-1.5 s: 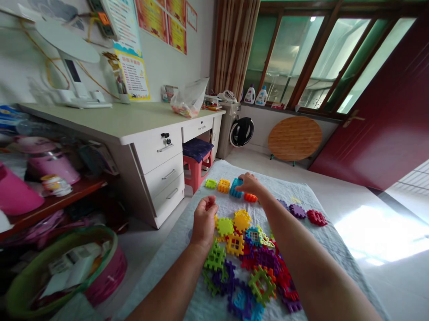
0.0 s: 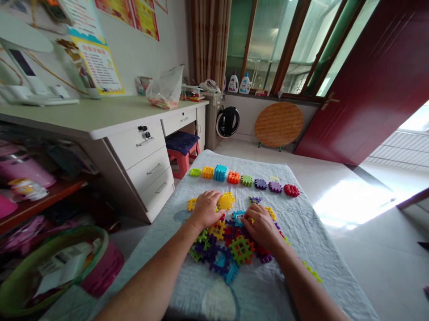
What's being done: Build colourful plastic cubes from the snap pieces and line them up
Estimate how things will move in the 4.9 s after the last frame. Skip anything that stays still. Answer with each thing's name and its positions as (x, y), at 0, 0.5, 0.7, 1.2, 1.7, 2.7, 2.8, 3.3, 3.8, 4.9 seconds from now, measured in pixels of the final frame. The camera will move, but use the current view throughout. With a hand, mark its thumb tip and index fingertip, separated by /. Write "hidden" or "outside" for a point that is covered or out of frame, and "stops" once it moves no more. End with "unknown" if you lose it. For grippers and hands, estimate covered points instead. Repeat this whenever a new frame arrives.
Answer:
yellow lattice snap piece: (227, 200) (228, 200) (229, 201) (229, 198) (229, 193) (225, 198) (229, 202) (233, 210) (235, 210) (209, 168)
solid yellow snap piece: hidden hidden (233, 214) (233, 214) (233, 214) (233, 214) (233, 214) (235, 215) (237, 214) (210, 171)
left hand: (223, 210)/(225, 197) (223, 209)/(226, 202) (227, 205)/(233, 207) (229, 203)/(231, 193) (228, 196)/(229, 198) (227, 208)/(227, 194) (233, 212)/(231, 199) (236, 224)/(233, 212) (237, 222)/(235, 210) (206, 174)/(210, 169)

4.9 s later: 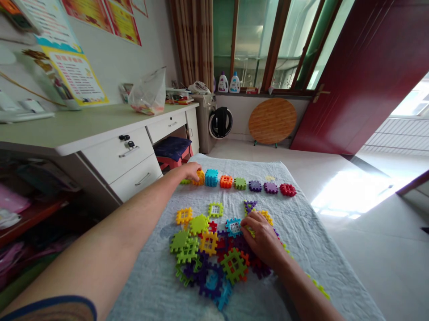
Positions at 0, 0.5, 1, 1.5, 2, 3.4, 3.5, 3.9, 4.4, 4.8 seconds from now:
solid lime snap piece: (199, 224) (199, 224) (199, 224) (202, 221) (215, 205) (182, 177) (184, 176) stops
lime square window piece: (215, 210) (215, 210) (215, 210) (215, 210) (218, 211) (184, 180) (185, 179) stops
left hand: (196, 180)/(201, 175) (198, 183)/(202, 174) (199, 190)/(203, 176) (198, 235)/(205, 215) (211, 217)/(220, 199) (179, 184)/(181, 176) (181, 183)/(184, 174) (183, 185)/(188, 178) stops

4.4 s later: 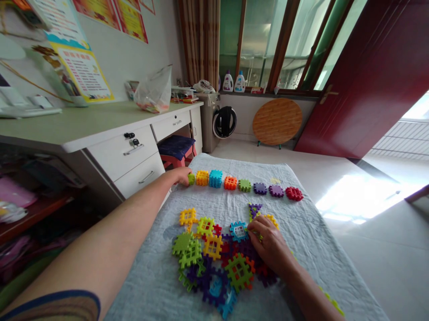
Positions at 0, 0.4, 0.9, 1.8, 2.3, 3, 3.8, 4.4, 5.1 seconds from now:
lime open-frame snap piece: (206, 226) (206, 226) (206, 226) (209, 225) (208, 214) (205, 221) (205, 221) (209, 217) (213, 212)
solid green round snap piece: (183, 243) (183, 243) (183, 243) hidden hidden (184, 237) (190, 225) (195, 224) (199, 223)
left hand: (186, 185)/(190, 180) (186, 185)/(191, 179) (188, 188)/(193, 166) (207, 236)/(214, 218) (207, 225)/(213, 206) (189, 247)/(197, 233) (195, 229)/(200, 217) (203, 227)/(213, 213) (198, 212)/(201, 202)

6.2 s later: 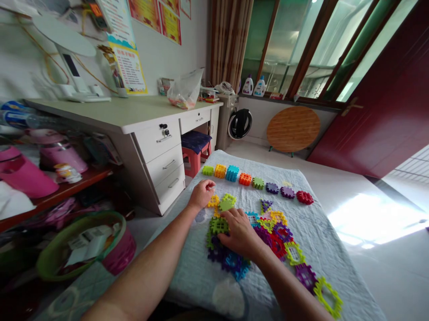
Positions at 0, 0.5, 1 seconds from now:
right hand: (221, 235)/(220, 219) (217, 239)/(219, 225) (232, 211)/(229, 213)

